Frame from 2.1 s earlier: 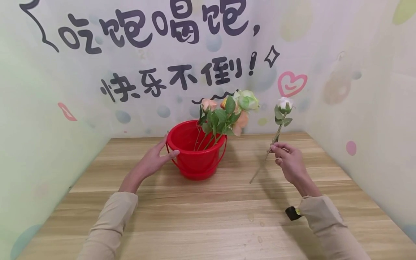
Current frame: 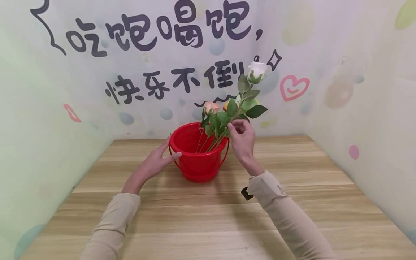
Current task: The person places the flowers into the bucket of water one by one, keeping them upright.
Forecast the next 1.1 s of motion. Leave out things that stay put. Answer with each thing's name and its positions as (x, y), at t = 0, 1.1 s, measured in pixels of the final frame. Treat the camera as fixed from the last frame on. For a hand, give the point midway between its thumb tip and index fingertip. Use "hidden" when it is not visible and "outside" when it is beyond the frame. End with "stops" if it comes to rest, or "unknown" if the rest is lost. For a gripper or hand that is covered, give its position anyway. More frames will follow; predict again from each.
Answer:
white rose with green stem: (240, 105) (226, 115)
right hand: (229, 124) (220, 133)

